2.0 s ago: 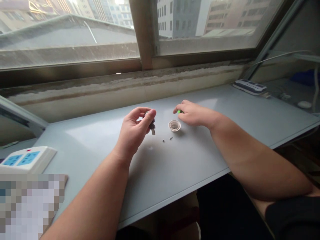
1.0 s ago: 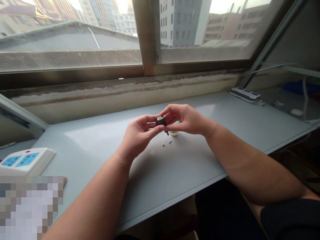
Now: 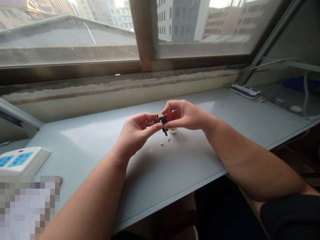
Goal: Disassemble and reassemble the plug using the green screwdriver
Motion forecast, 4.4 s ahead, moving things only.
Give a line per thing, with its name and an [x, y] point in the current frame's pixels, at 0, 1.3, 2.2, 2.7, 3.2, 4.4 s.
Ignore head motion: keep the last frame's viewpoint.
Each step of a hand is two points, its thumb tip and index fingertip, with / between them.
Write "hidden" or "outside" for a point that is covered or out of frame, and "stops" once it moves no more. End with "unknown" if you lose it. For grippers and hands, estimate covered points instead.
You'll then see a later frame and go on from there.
black plug shell half (cover): [160, 120] [149, 120] [141, 116] [142, 120] hidden [140, 122]
black plug shell half (base): [163, 121] [165, 120] [166, 114] stops
small green plug insert: [161, 116] [159, 120] [157, 129] stops
left hand: [167, 125]/[163, 118] [158, 122]/[152, 117] [145, 115]/[142, 109] [150, 127]/[144, 114] unknown
right hand: [165, 130]/[164, 117] [169, 125]/[165, 121] [169, 120]/[166, 115] stops

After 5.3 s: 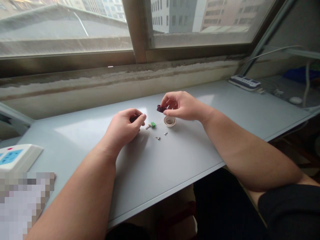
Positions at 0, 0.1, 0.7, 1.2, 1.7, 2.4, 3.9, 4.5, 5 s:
black plug shell half (base): [161, 109] [161, 108] [161, 109] [161, 108] [162, 109] [161, 109] [162, 108] [166, 105] [170, 106]
metal plug prong: hidden hidden hidden [147, 119] [143, 110] [156, 120] stops
left hand: [148, 117]/[145, 121] [148, 117]/[144, 119] [147, 117]/[143, 118] [146, 127]/[148, 121] [144, 117]/[138, 114] [142, 115]/[142, 115] [141, 120]/[142, 110] [142, 119]/[137, 115] [141, 118]/[132, 116]
right hand: [164, 114]/[162, 110] [164, 114]/[162, 110] [164, 114]/[162, 110] [164, 114]/[162, 110] [164, 114]/[163, 110] [165, 114]/[162, 110] [164, 113]/[162, 107] [169, 111]/[163, 104] [170, 111]/[168, 107]

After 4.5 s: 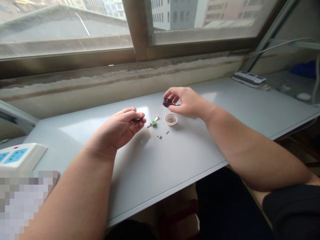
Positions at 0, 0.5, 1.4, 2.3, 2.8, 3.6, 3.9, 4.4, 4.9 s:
black plug shell half (cover): [138, 119] [135, 118] [127, 113] [140, 113] [148, 111] [150, 114] [150, 113] [149, 112] [147, 111]
black plug shell half (base): [167, 103] [171, 104] hidden [165, 109] stops
small green plug insert: [154, 123] [154, 123] [154, 123] [162, 97] [159, 101] [154, 112] [154, 111] [153, 110] [151, 109]
left hand: [143, 117]/[138, 114] [142, 116]/[133, 114] [139, 115]/[129, 106] [148, 113]/[142, 109] [149, 113]/[147, 106] [156, 115]/[152, 110] [157, 116]/[152, 108] [158, 118]/[153, 109] [155, 115]/[147, 115]
right hand: [171, 109]/[164, 102] [171, 109]/[170, 105] [157, 121]/[156, 117] [158, 94]/[165, 100] [160, 106]/[156, 98] [156, 116]/[158, 110] [155, 115]/[155, 110] [155, 114]/[154, 111] [155, 114]/[152, 109]

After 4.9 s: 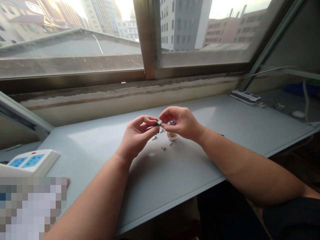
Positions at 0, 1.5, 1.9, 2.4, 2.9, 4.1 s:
black plug shell half (cover): [155, 125] [159, 132] [159, 133] [159, 135] [160, 135] [160, 131]

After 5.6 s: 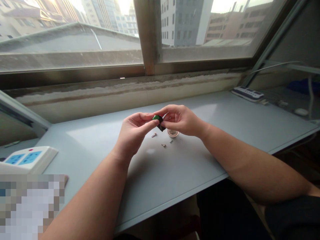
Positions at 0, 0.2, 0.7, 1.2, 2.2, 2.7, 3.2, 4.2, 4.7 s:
black plug shell half (cover): [161, 125] [161, 123] [162, 116] [173, 113] [173, 114] [173, 114] [173, 114] hidden hidden
black plug shell half (base): [175, 120] [175, 120] [175, 120] [175, 120] [173, 110] [172, 105] [171, 106] [161, 118] [161, 118]
small green plug insert: [157, 118] [155, 117] [150, 115] hidden hidden [144, 133] hidden hidden hidden
left hand: [161, 121]/[155, 119] [160, 121]/[154, 121] [156, 118]/[147, 118] [148, 118]/[143, 115] [151, 121]/[148, 120] [155, 131]/[158, 129] [164, 144]/[167, 146] [157, 121]/[159, 121] [156, 120]/[159, 116]
right hand: [161, 127]/[154, 118] [163, 125]/[155, 117] [166, 119]/[163, 113] [178, 113]/[172, 114] [177, 118]/[173, 115] [174, 106]/[173, 103] [173, 106]/[173, 104] [163, 119]/[161, 117] [162, 120]/[161, 117]

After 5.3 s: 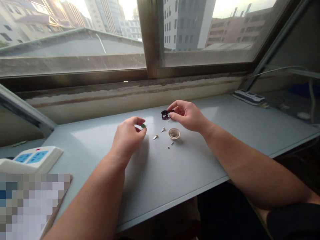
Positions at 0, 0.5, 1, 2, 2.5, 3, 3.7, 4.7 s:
black plug shell half (base): [166, 115] [162, 119] stops
small green plug insert: [143, 125] [155, 121] stops
left hand: [146, 130]/[147, 124] [159, 125]/[156, 120] [160, 125]/[158, 120] [158, 122]/[154, 121] [160, 121]/[153, 119] [158, 120]/[153, 117] [159, 122]/[156, 119] [160, 121]/[156, 119]
right hand: [169, 116]/[167, 113] [165, 120]/[164, 117] [165, 119]/[161, 117] [164, 122]/[161, 118] [164, 124]/[160, 120] [163, 125]/[161, 120] [166, 125]/[161, 123] [167, 124]/[161, 119]

